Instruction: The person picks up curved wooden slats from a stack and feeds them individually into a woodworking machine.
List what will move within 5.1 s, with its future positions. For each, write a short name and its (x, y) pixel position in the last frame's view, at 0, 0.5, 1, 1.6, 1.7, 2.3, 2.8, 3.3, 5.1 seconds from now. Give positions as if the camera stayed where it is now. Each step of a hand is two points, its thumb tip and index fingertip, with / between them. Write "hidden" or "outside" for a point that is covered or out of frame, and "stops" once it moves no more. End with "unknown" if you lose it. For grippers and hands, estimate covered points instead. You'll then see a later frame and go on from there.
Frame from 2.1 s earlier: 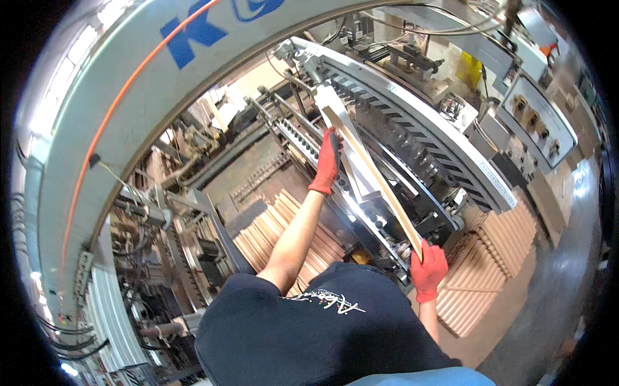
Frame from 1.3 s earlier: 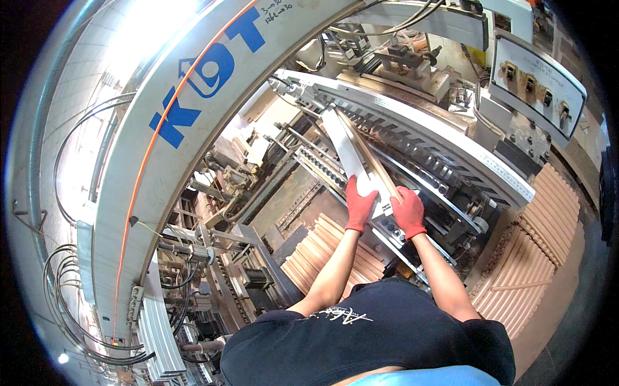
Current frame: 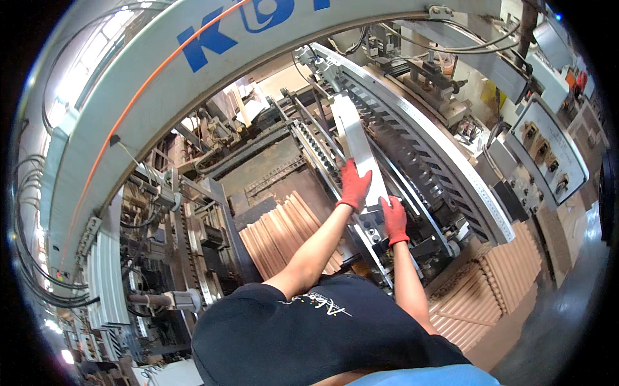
white and silver slat jig: (358, 150) (381, 141) (388, 136) (388, 137) (385, 137) (384, 145) (386, 142) (386, 141) (379, 148)
left hand: (370, 172)/(351, 158) (383, 144)/(363, 136) (398, 138)/(380, 128) (389, 134)/(364, 131) (382, 131)/(357, 134) (367, 130)/(359, 132) (364, 127)/(358, 131) (365, 127)/(360, 130) (360, 141)/(356, 130)
right hand: (382, 198)/(387, 198) (421, 182)/(425, 190) (436, 185)/(434, 190) (426, 189)/(428, 188) (430, 190)/(431, 189) (422, 194)/(430, 188) (414, 199)/(426, 192) (427, 195)/(432, 193) (426, 197)/(428, 196)

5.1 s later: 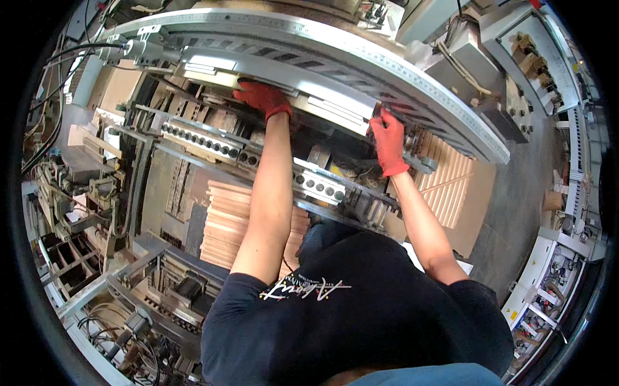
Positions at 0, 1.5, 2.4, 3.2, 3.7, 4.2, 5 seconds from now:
white and silver slat jig: (280, 87) (284, 78) (273, 81) (273, 78) (297, 77) (287, 73) (275, 73)
left hand: (248, 86)/(236, 79) (241, 71)/(240, 86) (234, 78)/(238, 81) (254, 70)/(246, 71) (263, 74)/(251, 64) (262, 74)/(252, 65) (279, 67)/(269, 51)
right hand: (374, 122)/(373, 117) (370, 197)/(375, 195) (363, 197)/(367, 194) (370, 197)/(370, 191) (371, 197)/(374, 190) (370, 196)/(375, 189) (365, 193)/(371, 186)

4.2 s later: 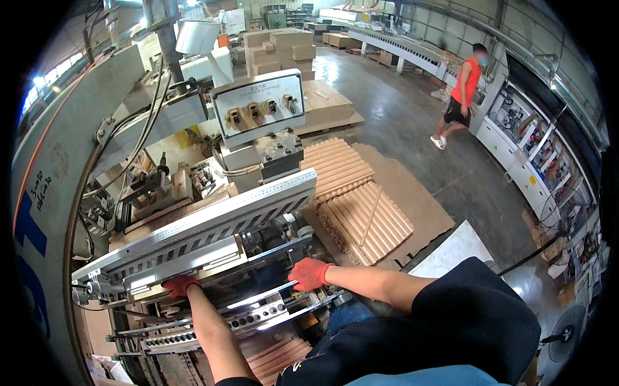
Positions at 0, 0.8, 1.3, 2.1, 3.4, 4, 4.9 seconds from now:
white and silver slat jig: (186, 269) (178, 276) (178, 275) (178, 272) (182, 303) (184, 311) (185, 314)
left hand: (173, 283)/(162, 281) (176, 270)/(161, 265) (319, 238)/(311, 222) (172, 282)/(178, 278) (191, 312)/(180, 312) (208, 295)/(185, 310) (215, 303)/(190, 322)
right hand: (293, 288)/(293, 280) (289, 290)/(289, 282) (281, 287)/(281, 276) (265, 268)/(271, 269) (234, 309)/(240, 322) (234, 282)/(232, 283) (285, 285)/(286, 276)

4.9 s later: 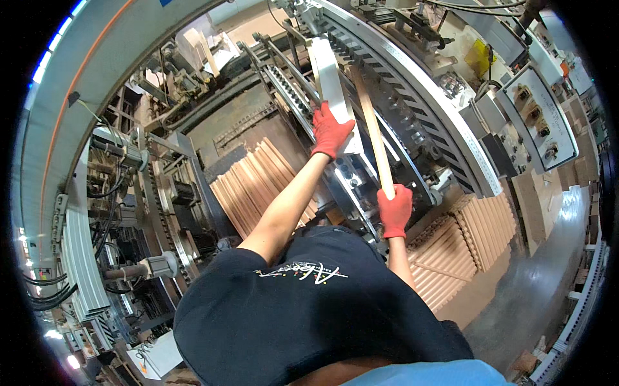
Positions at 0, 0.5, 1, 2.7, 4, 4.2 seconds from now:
curved wooden slat: (372, 125) (378, 129) (338, 122) (300, 164) (266, 128) (279, 175)
left hand: (351, 123)/(324, 102) (313, 149)/(286, 130) (315, 134)/(320, 120) (267, 164)/(259, 145) (293, 159)/(292, 156) (291, 193)/(289, 198)
right hand: (382, 190)/(390, 190) (392, 199)/(398, 201) (391, 232)/(381, 229) (440, 178)/(433, 162) (342, 192)/(340, 179) (369, 212)/(370, 195)

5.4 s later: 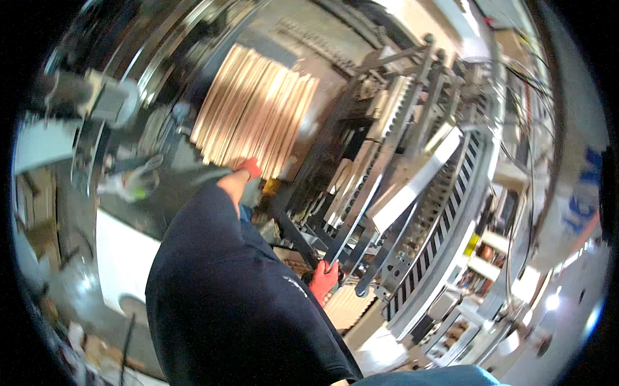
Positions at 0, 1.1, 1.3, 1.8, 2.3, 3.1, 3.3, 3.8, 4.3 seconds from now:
curved wooden slat: hidden (293, 302) (293, 302) (293, 302) (293, 302) (295, 303) (297, 310) (327, 340) (360, 315)
left hand: (259, 174)/(254, 163) (320, 288)/(323, 285) (323, 284)/(325, 280) (337, 272)/(340, 259) (338, 271)/(339, 264) (339, 265)/(338, 260) (338, 265)/(339, 260) (341, 271)/(342, 259) (357, 330)/(363, 321)
right hand: (324, 263)/(326, 264) (314, 266)/(317, 265) (313, 266)/(315, 264) (235, 259)/(232, 258) (258, 266)/(254, 264) (282, 277)/(279, 277) (283, 288)/(283, 286) (287, 311)/(285, 318) (292, 338)/(294, 346)

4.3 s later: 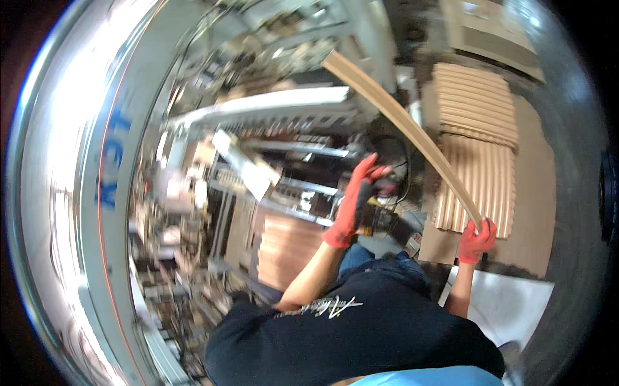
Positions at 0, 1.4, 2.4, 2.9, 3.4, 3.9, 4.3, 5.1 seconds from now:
white and silver slat jig: (246, 164) (241, 163) (243, 164) (247, 165) (246, 167) (244, 165) (248, 160) (264, 132)
curved wooden slat: (414, 130) (262, 158) (240, 153) (242, 153) (240, 156) (237, 156) hidden hidden
left hand: (360, 178)/(370, 158) (272, 178)/(255, 175) (271, 178)/(250, 180) (268, 180)/(249, 179) (267, 179)/(249, 180) (269, 175)/(247, 177) (266, 166)/(250, 169) (258, 129)/(250, 142)
right hand: (473, 219)/(483, 218) (311, 197)/(304, 185) (276, 169)/(278, 163) (275, 164)/(273, 161) (275, 168)/(273, 160) (273, 164)/(274, 159) (286, 173)/(294, 167) (315, 127)/(319, 127)

